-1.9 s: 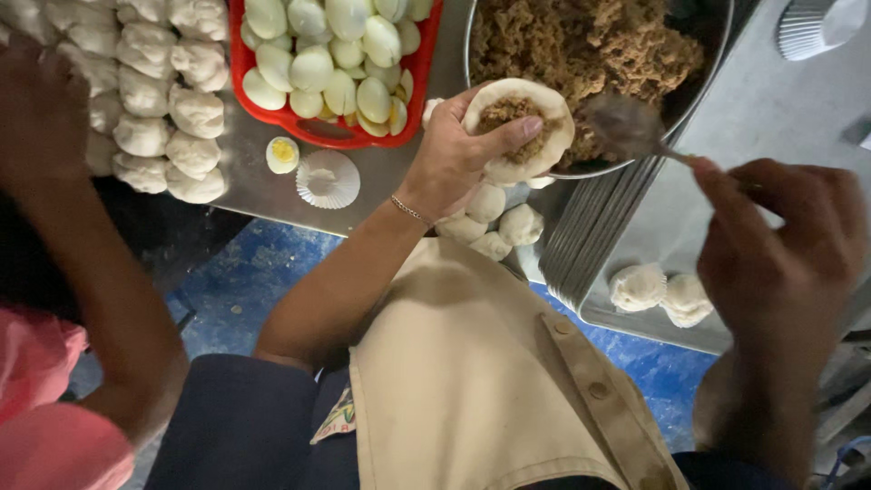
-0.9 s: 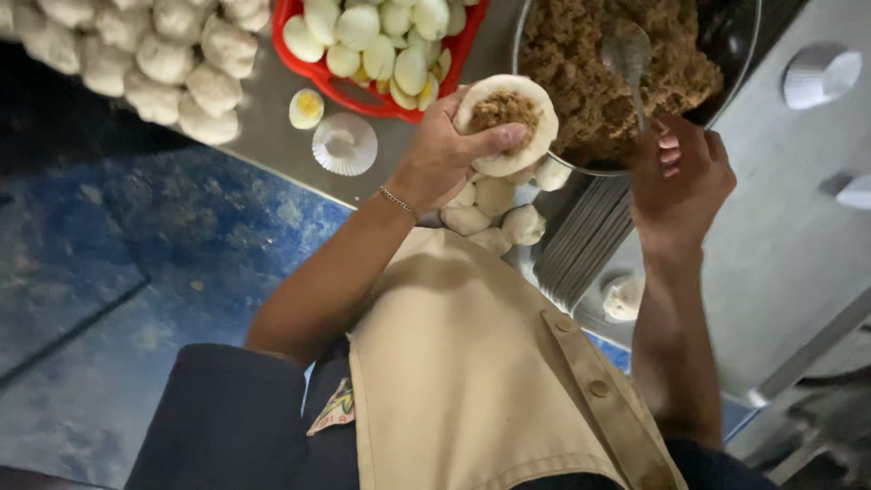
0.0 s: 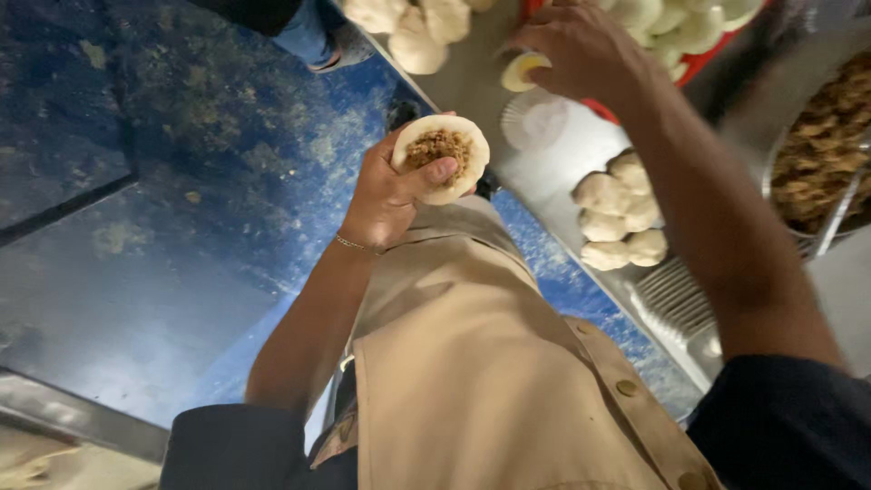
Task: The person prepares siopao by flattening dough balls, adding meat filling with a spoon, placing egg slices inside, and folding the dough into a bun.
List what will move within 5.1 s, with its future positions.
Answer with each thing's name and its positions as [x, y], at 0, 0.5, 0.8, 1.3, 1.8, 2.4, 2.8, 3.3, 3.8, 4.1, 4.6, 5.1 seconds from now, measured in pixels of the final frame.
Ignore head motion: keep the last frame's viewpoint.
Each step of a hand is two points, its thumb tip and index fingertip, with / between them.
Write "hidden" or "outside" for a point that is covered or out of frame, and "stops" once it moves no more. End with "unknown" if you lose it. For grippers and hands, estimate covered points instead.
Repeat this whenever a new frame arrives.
meat-filled dough bun: [440, 158] [439, 150] [455, 155] [517, 158] [516, 160] [514, 156] [515, 157] [518, 161] [516, 163] stops
boiled egg piece with yolk: [524, 71] [530, 93] [575, 118] [594, 173] [597, 170] [606, 160] [600, 166] [574, 177] [581, 171] [581, 171] [588, 166] [595, 159]
left hand: [453, 164]/[455, 125] [449, 158]/[453, 130] [471, 163]/[478, 136] [526, 169]/[535, 142] [524, 169]/[531, 145] [523, 166]/[530, 140] [525, 165]/[529, 141] [528, 170]/[534, 147] [527, 171]/[532, 151] [528, 168]/[533, 148] [526, 173]/[533, 151] [530, 176]/[535, 156]
right hand: [533, 79]/[513, 43] [537, 108]/[534, 85] [557, 133]/[572, 112] [581, 170]/[592, 167] [586, 169]/[599, 159] [588, 168]/[602, 155] [590, 168]/[605, 157] [573, 179]/[578, 169] [600, 171]/[595, 166] [589, 186]/[602, 177] [586, 187]/[594, 177] [585, 179]/[601, 166]

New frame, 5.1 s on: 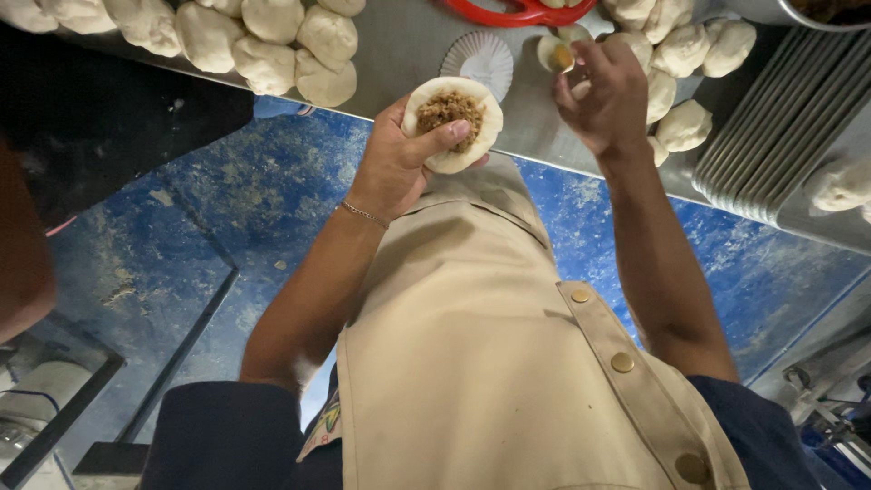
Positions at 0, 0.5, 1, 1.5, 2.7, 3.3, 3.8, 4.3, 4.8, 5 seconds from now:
meat-filled dough bun: [452, 122] [467, 128] [484, 130] [480, 103] [511, 105] [536, 119] [551, 117] [571, 114] [576, 135] [576, 145]
boiled egg piece with yolk: [555, 53] [559, 52] [527, 61] stops
boiled egg white wedge: [577, 34] [577, 34] [577, 34] [577, 34] [595, 34] [620, 393] [615, 371] [671, 337] hidden [834, 387]
left hand: [463, 128]/[465, 99] [480, 137]/[484, 108] [480, 148]/[498, 104] [492, 106]/[498, 76] [521, 102]/[526, 74] [555, 122]/[567, 88] [565, 109]/[585, 68] [578, 128]/[598, 71] [594, 157]/[625, 99] [597, 162]/[629, 105]
right hand: [565, 77]/[574, 54] [569, 72]/[576, 61] [506, 157]/[516, 125] [603, 30]/[599, 15] [579, 17]/[591, 3] [575, 126]/[573, 110] [579, 153]/[572, 115] [609, 162]/[632, 85] [619, 152]/[641, 113] [614, 161]/[643, 107]

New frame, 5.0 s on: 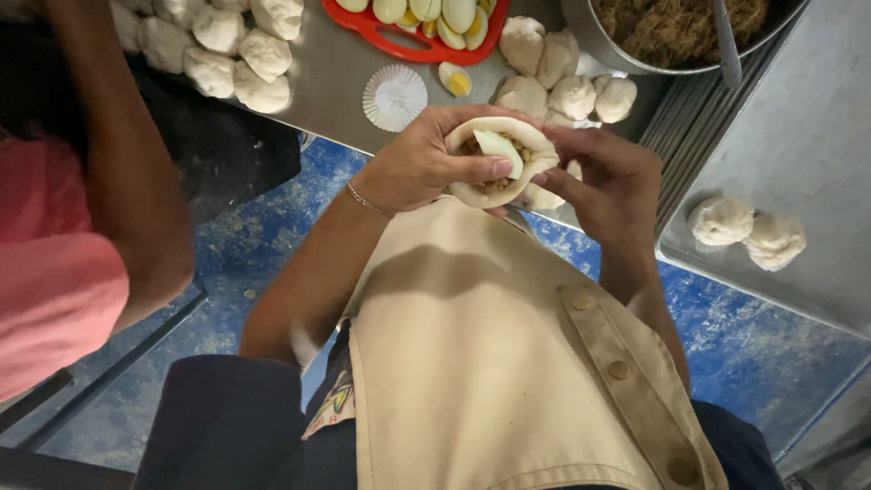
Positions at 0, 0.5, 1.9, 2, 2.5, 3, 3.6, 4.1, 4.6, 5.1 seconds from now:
meat-filled dough bun: [499, 161] [490, 143] [488, 123] [487, 125] [501, 109] [502, 103] [508, 108] [512, 106] [517, 106] [518, 116]
boiled egg white wedge: [499, 151] [487, 140] [510, 133] [506, 139] [518, 130] hidden hidden hidden hidden hidden
left hand: [509, 167]/[535, 126] [506, 149]/[507, 106] [501, 135]/[508, 83] [498, 139]/[508, 93] [506, 129]/[512, 87] [515, 125]/[521, 87] [517, 116]/[520, 77] [516, 116]/[528, 76] [523, 127]/[530, 64] [519, 131]/[546, 86]
right hand: [536, 179]/[554, 133] [527, 168]/[540, 120] [517, 158]/[539, 128] [516, 159]/[538, 120] [523, 145]/[548, 107] [529, 143]/[548, 125] [524, 138]/[537, 111] [525, 159]/[536, 124] [533, 143]/[547, 107] [542, 136]/[562, 111]

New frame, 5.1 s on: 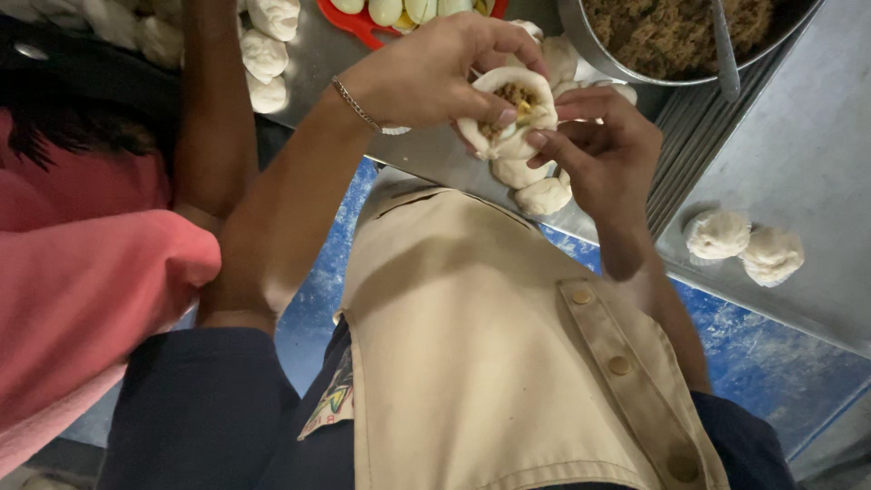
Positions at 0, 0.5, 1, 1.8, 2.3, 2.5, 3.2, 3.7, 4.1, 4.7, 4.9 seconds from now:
meat-filled dough bun: [509, 112] [504, 113] [499, 116] [513, 97] [517, 90] [518, 90] [528, 108] [524, 107] [523, 110] [526, 116] [518, 114]
left hand: [509, 126]/[535, 81] [515, 122]/[526, 86] [500, 118]/[526, 88] [508, 104]/[513, 55] [536, 91]/[546, 58] [529, 99]/[530, 39] [528, 116]/[547, 56] [526, 116]/[556, 73] [527, 112]/[541, 76] [517, 111]/[542, 84] [522, 105]/[548, 85]
right hand: [534, 132]/[553, 107] [536, 128]/[549, 112] [515, 159]/[526, 125] [526, 126]/[543, 94] [525, 123]/[559, 95] [523, 136]/[567, 72] [525, 146]/[563, 93] [520, 144]/[556, 108] [519, 155]/[554, 128] [526, 151]/[558, 124] [525, 142]/[548, 109]

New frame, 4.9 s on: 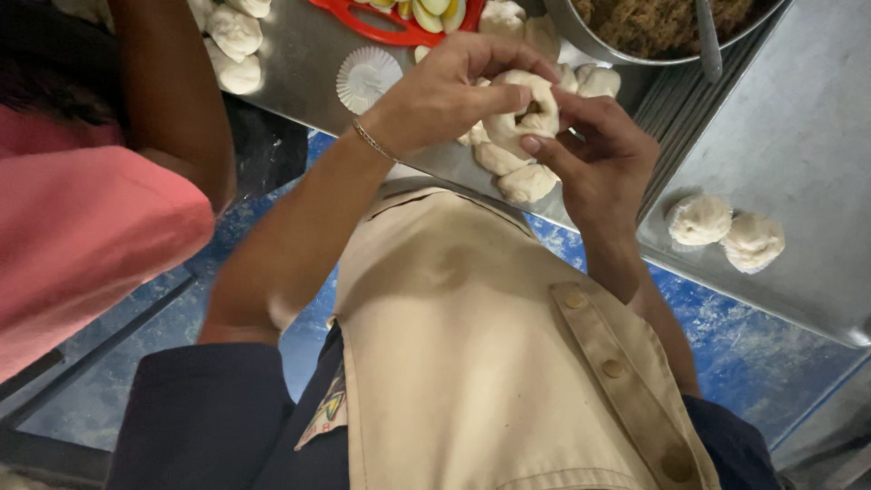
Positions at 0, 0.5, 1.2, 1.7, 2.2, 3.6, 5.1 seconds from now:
meat-filled dough bun: [521, 110] [531, 97] [525, 100] [531, 111] [528, 144] [531, 124] [492, 129]
left hand: [526, 101]/[554, 81] [511, 64]/[539, 57] [506, 39]/[554, 69] [510, 71]/[556, 77] [500, 73]/[543, 82] [520, 76]/[556, 124] [414, 88]/[440, 94]
right hand: [528, 139]/[553, 106] [538, 135]/[578, 80] [524, 135]/[549, 88] [546, 139]/[561, 102] [525, 149]/[542, 119] [545, 153]/[552, 116] [468, 134]/[478, 97]

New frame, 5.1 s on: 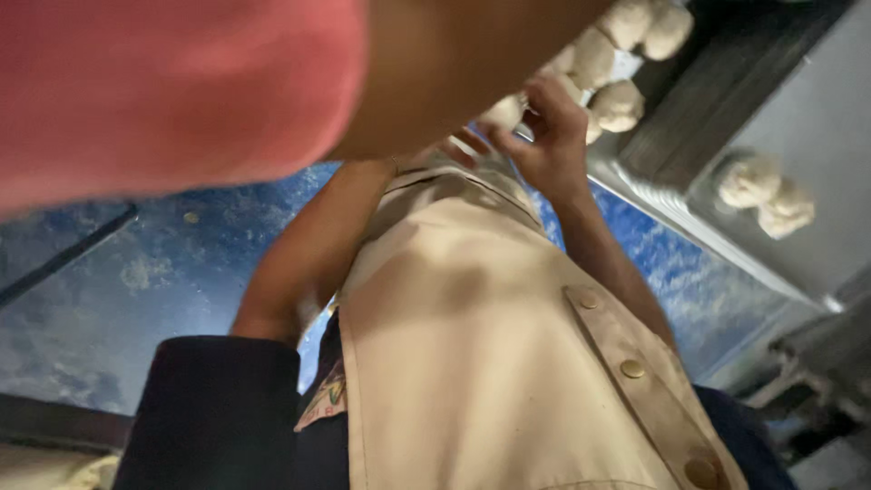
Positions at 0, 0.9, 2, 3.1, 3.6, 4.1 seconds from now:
meat-filled dough bun: [501, 113] hidden [400, 89] [577, 156] stops
plain dough ball: [491, 84] [491, 84] [491, 84] [491, 84] outside [355, 42]
left hand: [426, 50]/[451, 62] outside outside/[400, 18] outside [372, 4]/outside [359, 68]/[361, 32]
right hand: [484, 117]/[501, 77] outside [319, 126]/[337, 20] [529, 94]/[574, 54] [380, 107]/[388, 100] [375, 106]/[406, 76]

